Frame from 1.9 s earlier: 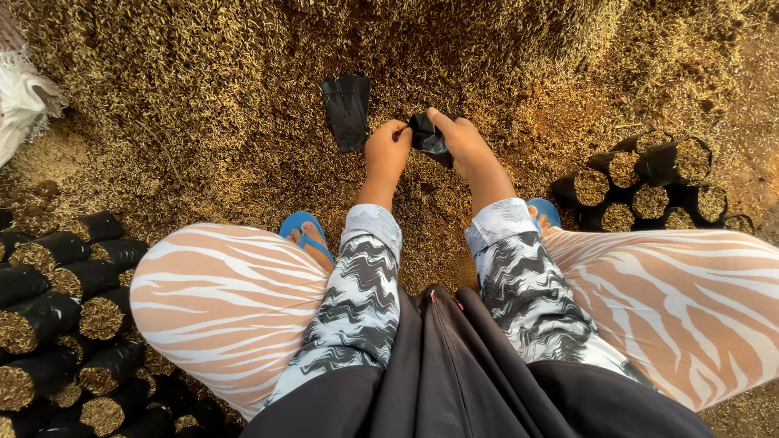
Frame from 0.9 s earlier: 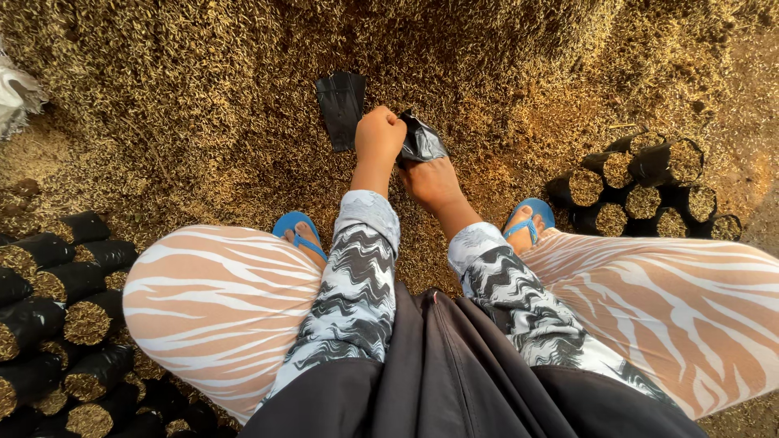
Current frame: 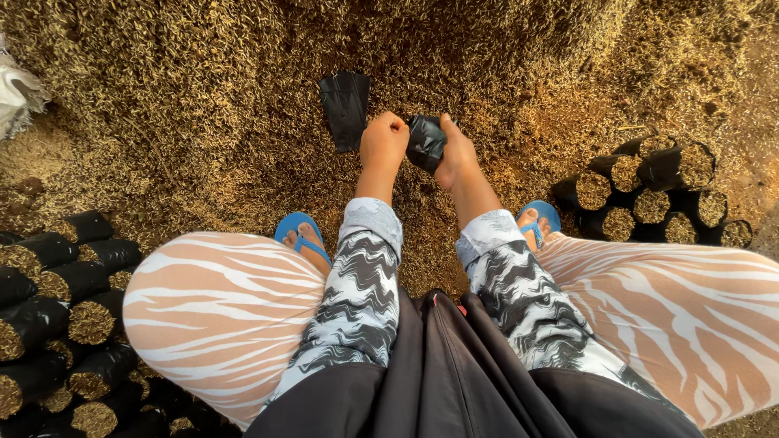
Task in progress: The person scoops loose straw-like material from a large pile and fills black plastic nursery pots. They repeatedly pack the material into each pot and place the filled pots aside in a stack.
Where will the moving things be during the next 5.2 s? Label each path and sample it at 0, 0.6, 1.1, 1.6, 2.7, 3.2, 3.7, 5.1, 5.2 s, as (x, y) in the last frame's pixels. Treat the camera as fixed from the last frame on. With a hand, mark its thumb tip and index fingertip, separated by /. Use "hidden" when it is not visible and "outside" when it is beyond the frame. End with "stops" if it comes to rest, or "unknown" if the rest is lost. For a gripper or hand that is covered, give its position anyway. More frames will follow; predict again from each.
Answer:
black plastic nursery bag: (425, 141) (438, 130) (402, 114) (411, 108) (417, 141) stops
left hand: (406, 127)/(401, 127) (442, 144)/(428, 131) (390, 115)/(387, 121) (394, 109)/(394, 113) (403, 134)/(402, 137) stops
right hand: (447, 113)/(433, 121) (460, 98)/(427, 120) (451, 99)/(445, 95) (401, 182)/(424, 148) (411, 116)/(416, 111) (425, 137)/(429, 130) (496, 139)/(502, 111) (414, 127)/(415, 115) (429, 111)/(426, 106)

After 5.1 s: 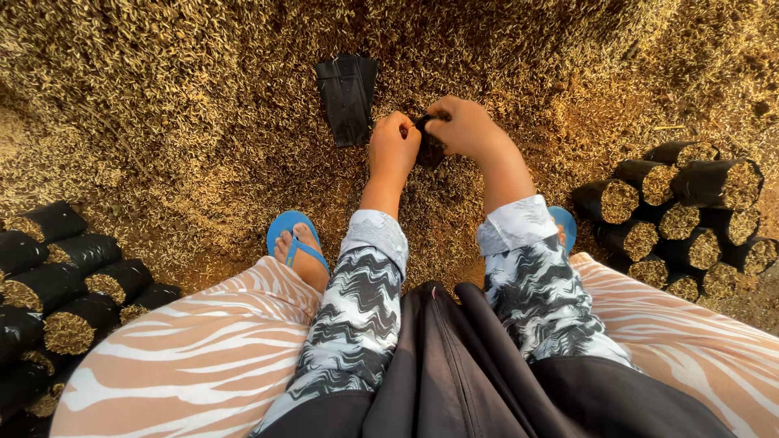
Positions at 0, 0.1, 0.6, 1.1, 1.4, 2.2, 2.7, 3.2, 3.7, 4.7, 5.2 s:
black plastic nursery bag: (428, 141) (428, 141) (404, 94) (424, 124) (429, 128) (430, 138) (431, 138) (434, 139) (430, 138) (426, 149) (423, 104)
left hand: (412, 129)/(408, 130) (411, 130)/(407, 133) (382, 90)/(382, 96) (404, 116)/(404, 119) (420, 128)/(404, 126) (412, 121)/(405, 128) (409, 120)/(404, 126) (412, 119)/(406, 125) (409, 119)/(406, 123) (409, 148)/(402, 153) (396, 114)/(393, 126)
right hand: (429, 126)/(430, 113) (446, 109)/(442, 103) (388, 161)/(406, 122) (439, 157)/(440, 144) (449, 136)/(451, 127) (440, 109)/(432, 112) (579, 99)/(592, 89) (459, 145)/(464, 111) (450, 152)/(453, 143) (440, 147)/(443, 150) (447, 125)/(460, 92)

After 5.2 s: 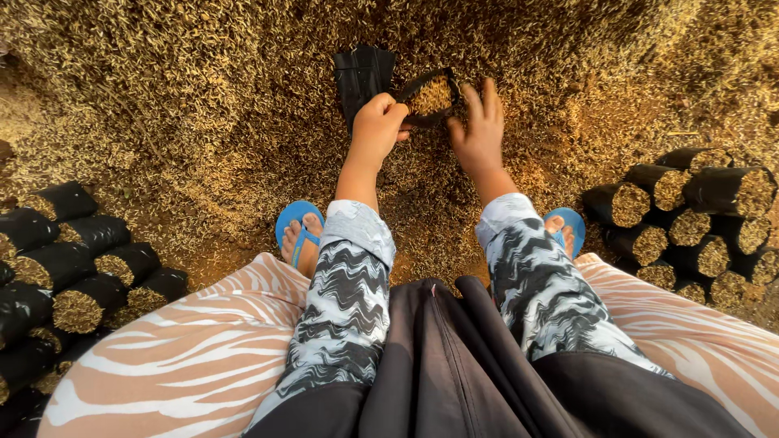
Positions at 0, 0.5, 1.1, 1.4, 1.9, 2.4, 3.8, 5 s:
black plastic nursery bag: (430, 99) (441, 125) (445, 139) (441, 136) (440, 147) stops
left hand: (402, 108)/(399, 119) (414, 130)/(410, 141) (427, 129)/(421, 138) (418, 129)/(415, 145) (420, 144)/(415, 158) (428, 135)/(421, 137) (418, 142)/(418, 143) (432, 137)/(430, 136)
right hand: (452, 121)/(467, 89) (451, 184)/(452, 164) (463, 113)/(461, 110) (463, 134)/(469, 126) (463, 143)/(461, 142) (485, 145)/(473, 137) (465, 175)/(455, 156) (448, 179)/(441, 141)

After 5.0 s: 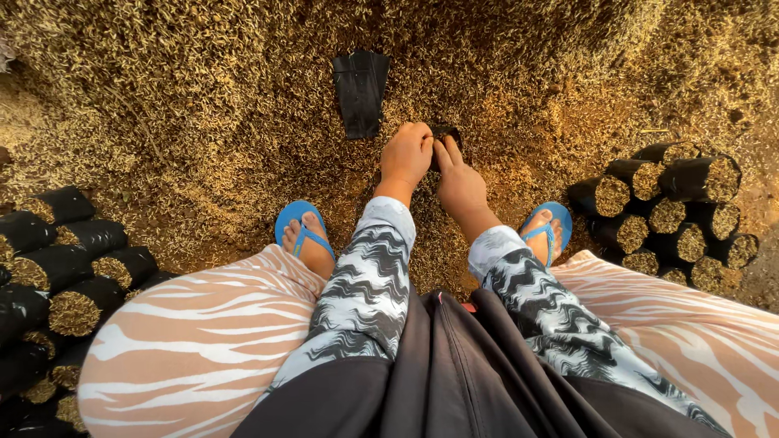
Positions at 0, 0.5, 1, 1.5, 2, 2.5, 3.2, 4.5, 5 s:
black plastic nursery bag: (443, 146) (440, 146) (436, 143) (436, 151) (436, 149) (434, 149) (435, 146) (436, 125) (436, 141)
left hand: (429, 138)/(428, 136) (421, 136)/(417, 140) (418, 147)/(411, 150) (419, 156)/(412, 163) (419, 152)/(411, 162) (418, 152)/(412, 162) (426, 141)/(413, 156) (412, 125)/(402, 138) (413, 143)/(408, 151)
right hand: (446, 179)/(439, 142) (440, 162)/(433, 139) (448, 152)/(459, 160) (565, 93)/(581, 81) (611, 104)/(620, 92) (490, 89)/(521, 68) (462, 122)/(460, 118) (418, 197)/(431, 161) (464, 149)/(465, 142)

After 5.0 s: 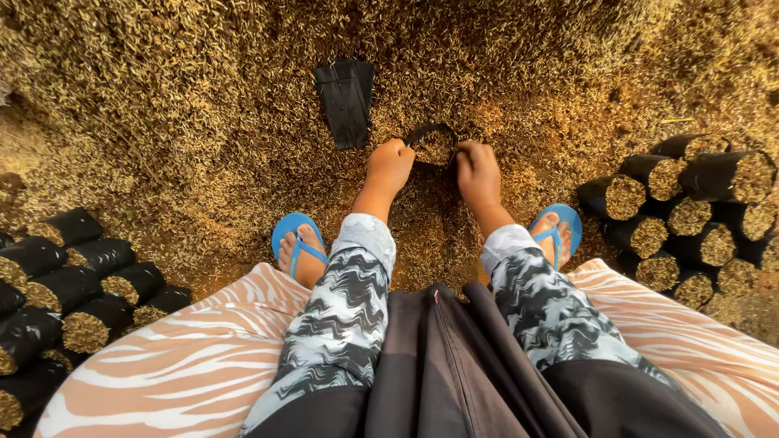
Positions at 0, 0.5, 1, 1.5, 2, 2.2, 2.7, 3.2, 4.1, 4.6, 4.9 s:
black plastic nursery bag: (432, 146) (433, 152) (430, 152) (423, 155) (427, 155) (427, 157) (404, 167) (420, 159) (423, 162) (429, 156) (430, 159)
left hand: (407, 149)/(403, 157) (414, 141)/(408, 156) (417, 139)/(416, 139) (419, 156)/(404, 168) (421, 152)/(408, 159) (424, 158)/(406, 168) (414, 165)/(406, 160) (414, 158)/(406, 163) (411, 158)/(410, 164) (424, 144)/(416, 137) (425, 146)/(419, 141)
right hand: (461, 153)/(462, 146) (437, 140)/(433, 136) (428, 190)/(426, 151) (447, 149)/(450, 138) (437, 150)/(451, 157) (441, 146)/(465, 133) (375, 134)/(371, 88) (415, 124)/(415, 111) (436, 195)/(423, 153) (434, 146)/(442, 134) (431, 147)/(441, 137)

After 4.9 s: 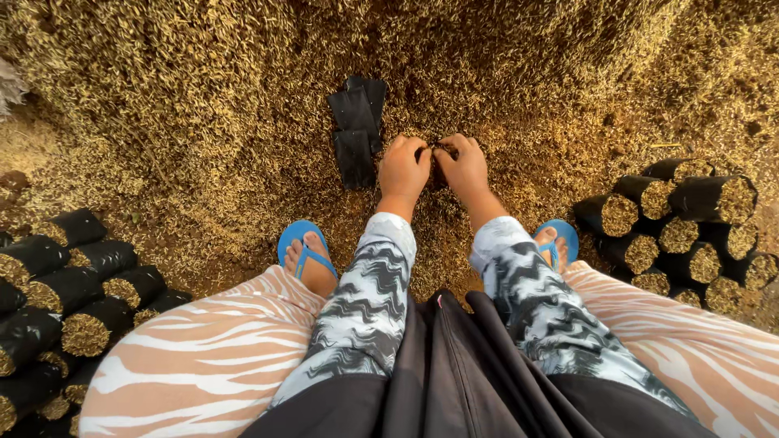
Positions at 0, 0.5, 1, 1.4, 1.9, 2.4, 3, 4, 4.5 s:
left hand: (429, 150)/(423, 145) (428, 167)/(410, 146) (429, 171)/(411, 148) (427, 173)/(408, 152) (421, 167)/(404, 173) (414, 163)/(412, 167) (422, 156)/(412, 148) (422, 166)/(410, 180) (410, 159)/(406, 177)
right hand: (434, 151)/(444, 142) (435, 166)/(455, 151) (484, 154)/(473, 124) (442, 205)/(453, 177) (465, 149)/(462, 141) (428, 192)/(431, 158) (444, 172)/(437, 153) (430, 200)/(432, 163) (427, 185)/(427, 139)

